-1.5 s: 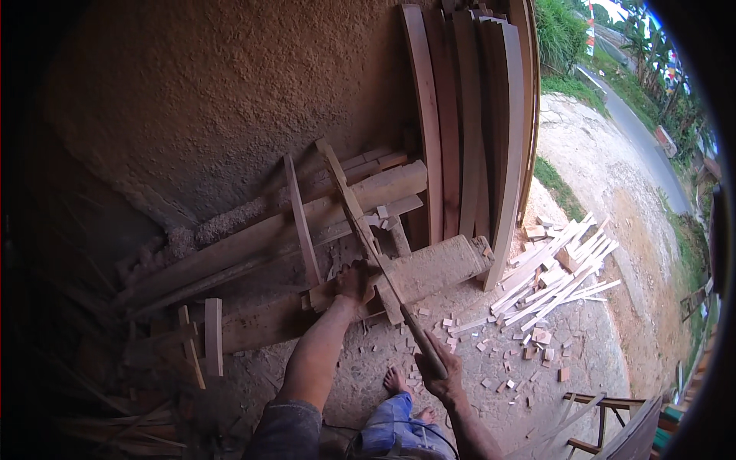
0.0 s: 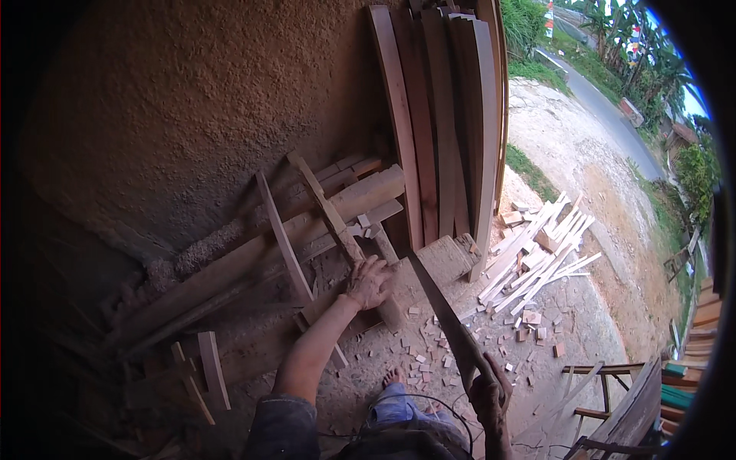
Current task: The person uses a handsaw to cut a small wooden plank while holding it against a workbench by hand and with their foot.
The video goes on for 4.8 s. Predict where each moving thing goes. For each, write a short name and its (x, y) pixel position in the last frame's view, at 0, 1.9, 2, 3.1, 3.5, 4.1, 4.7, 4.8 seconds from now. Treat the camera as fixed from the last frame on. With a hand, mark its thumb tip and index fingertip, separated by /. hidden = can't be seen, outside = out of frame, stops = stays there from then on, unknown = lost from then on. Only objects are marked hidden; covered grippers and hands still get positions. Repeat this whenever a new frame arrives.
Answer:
handsaw: (451, 322) (356, 389) (355, 392) (298, 367) (328, 344) (400, 308) (463, 337) (467, 331)
short wooden plank: (342, 302) (374, 459) (375, 458) hidden hidden hidden hidden hidden
short wooden plank with slotted ends: (214, 369) (214, 369) (214, 369) (214, 371) (218, 359) (315, 313) (333, 293) (341, 293)
left hand: (389, 290)/(386, 274) outside/(371, 454) outside/(372, 454) (241, 396)/(227, 398) (235, 379)/(215, 379) (310, 340)/(292, 315) (337, 313)/(319, 281) (346, 312)/(328, 279)
right hand: (494, 385)/(486, 358) (433, 389)/(423, 369) (428, 391)/(418, 370) (363, 410)/(369, 384) (385, 412)/(399, 379) (429, 380)/(442, 353) (476, 393)/(492, 364) (486, 392)/(496, 364)

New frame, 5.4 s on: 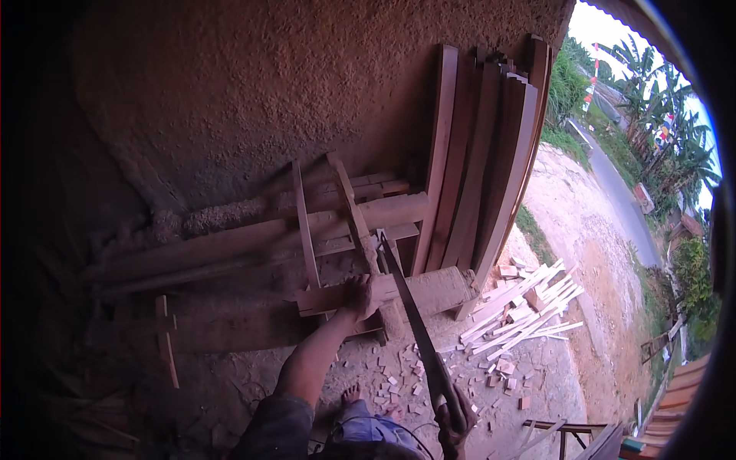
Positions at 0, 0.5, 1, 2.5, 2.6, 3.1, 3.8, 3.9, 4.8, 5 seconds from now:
handsaw: (422, 339) (421, 334) (420, 338) (416, 342) (415, 345) (418, 346) (422, 326) (417, 327) (412, 332) (409, 314)
short wooden plank with slotted ends: (345, 296) (352, 292) (359, 295) (364, 295) (361, 296) (364, 295) (372, 293) (368, 296) stops
left hand: (381, 301)/(374, 277) (384, 281)/(379, 277) (381, 275)/(377, 277) stops
right hand: (439, 405)/(452, 389) (435, 404)/(448, 388) (436, 405)/(446, 391) (429, 399)/(443, 383) (431, 399)/(443, 383) (427, 404)/(443, 385) (425, 371)/(437, 352) (425, 372)/(437, 354) (428, 384)/(436, 368) (423, 372)/(435, 354)

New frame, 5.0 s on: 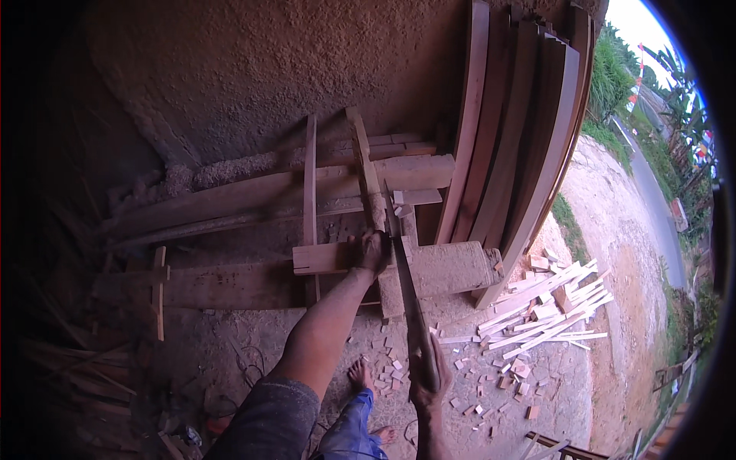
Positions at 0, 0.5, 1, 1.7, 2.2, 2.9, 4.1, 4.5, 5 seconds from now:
handsaw: (408, 290) (410, 306) (409, 319) (404, 297) (400, 279) (406, 312) (397, 294) (430, 286) (428, 296)
left hand: (386, 240)/(385, 241) (383, 242)/(381, 239) (381, 241)/(380, 241) (382, 243)/(381, 238) (381, 247)/(381, 240) (374, 240)/(378, 237) (374, 239)/(377, 237) (393, 250)/(391, 235) (368, 271)/(370, 238)
right hand: (414, 366)/(433, 346) (415, 385)/(431, 367) (413, 392)/(429, 375) (411, 366)/(426, 348) (404, 347)/(423, 327) (409, 384)/(426, 366) (405, 366)/(423, 346) (433, 368)/(453, 349) (430, 385)/(451, 364)

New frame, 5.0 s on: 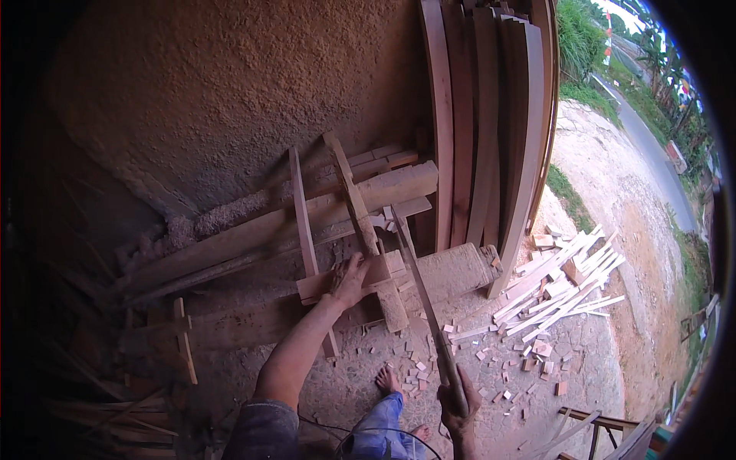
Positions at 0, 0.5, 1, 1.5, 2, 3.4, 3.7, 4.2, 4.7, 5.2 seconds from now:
handsaw: (428, 308) (416, 324) (418, 328) (404, 319) (419, 329) (408, 312) (387, 280) (435, 288) (422, 298) (416, 310)
short wooden plank with slotted ends: (351, 277) (350, 274) (353, 276) (345, 271) (355, 272) (354, 268) (345, 270) (346, 261) (353, 266) (356, 288)
left hand: (374, 291)/(370, 260) (369, 276)/(369, 250) (372, 274)/(373, 256) (366, 269)/(367, 252) (374, 277)/(377, 258) (373, 267)/(374, 250) (370, 267)/(370, 251) (364, 258)/(365, 245) (373, 259)/(379, 246) (385, 277)/(380, 267)
right hand: (441, 387)/(458, 365) (429, 390)/(445, 364) (428, 393)/(444, 364) (427, 392)/(442, 364) (435, 415)/(454, 386) (412, 386)/(430, 358) (399, 355)/(415, 327) (445, 388)/(469, 365) (440, 393)/(462, 370) (435, 390)/(454, 370)

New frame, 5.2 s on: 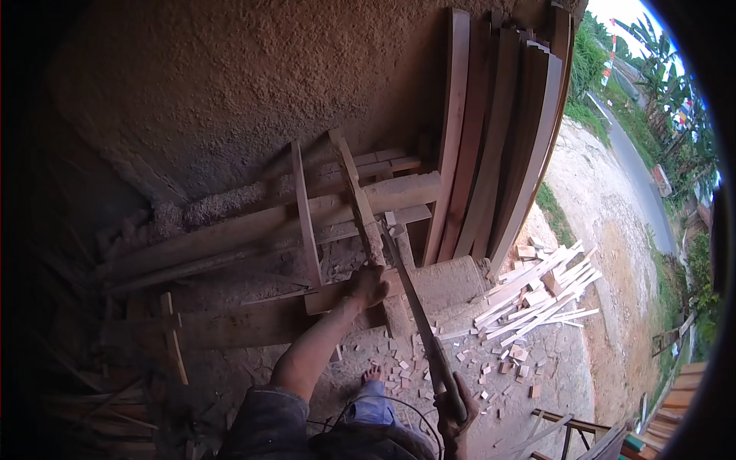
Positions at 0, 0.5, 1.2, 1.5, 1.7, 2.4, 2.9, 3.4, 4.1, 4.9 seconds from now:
handsaw: (421, 320) (420, 335) (420, 334) (419, 339) (422, 340) (421, 343) (419, 341) (416, 336) (415, 355) (402, 310)
left hand: (383, 282)/(378, 271) (388, 271)/(381, 269) (386, 265)/(379, 265) (385, 264)/(379, 266) (384, 263)/(379, 263) (384, 268)/(379, 266) (383, 266)/(379, 267) (383, 269)/(379, 269) (378, 273)/(375, 274) (378, 278)/(375, 271)
right hand: (439, 394)/(455, 376) (433, 401)/(451, 381) (434, 400)/(449, 381) (434, 404)/(450, 383) (437, 404)/(451, 385) (438, 420)/(449, 400) (435, 406)/(450, 385) (429, 399)/(445, 379) (428, 411)/(442, 391) (419, 368)/(430, 348)

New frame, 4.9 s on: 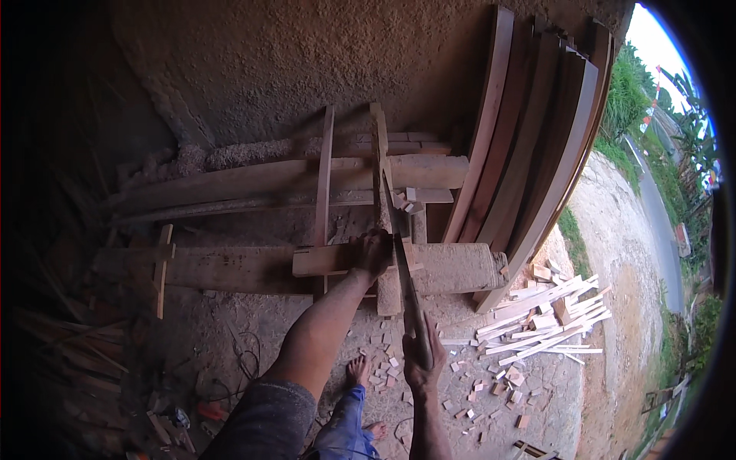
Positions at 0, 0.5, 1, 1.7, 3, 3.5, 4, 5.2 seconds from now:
handsaw: (405, 276) (403, 274) (395, 281) (410, 302) (401, 259) (402, 259) (403, 263) (409, 322)
short wooden plank with slotted ends: (353, 258) (352, 257) (342, 268) (351, 253) stops
left hand: (386, 248)/(385, 241) (388, 248)/(386, 246) (380, 254)/(377, 253) (382, 237)/(381, 236) (381, 242)/(383, 239) (384, 242)/(383, 235) (382, 243)/(384, 233) (374, 238)/(377, 231)
right hand: (410, 348)/(428, 328) (406, 338)/(426, 316) (400, 346)/(419, 325) (413, 383)/(433, 362) (409, 335)/(424, 315) (402, 322)/(420, 300) (404, 329)/(420, 309) (413, 403)/(429, 386)

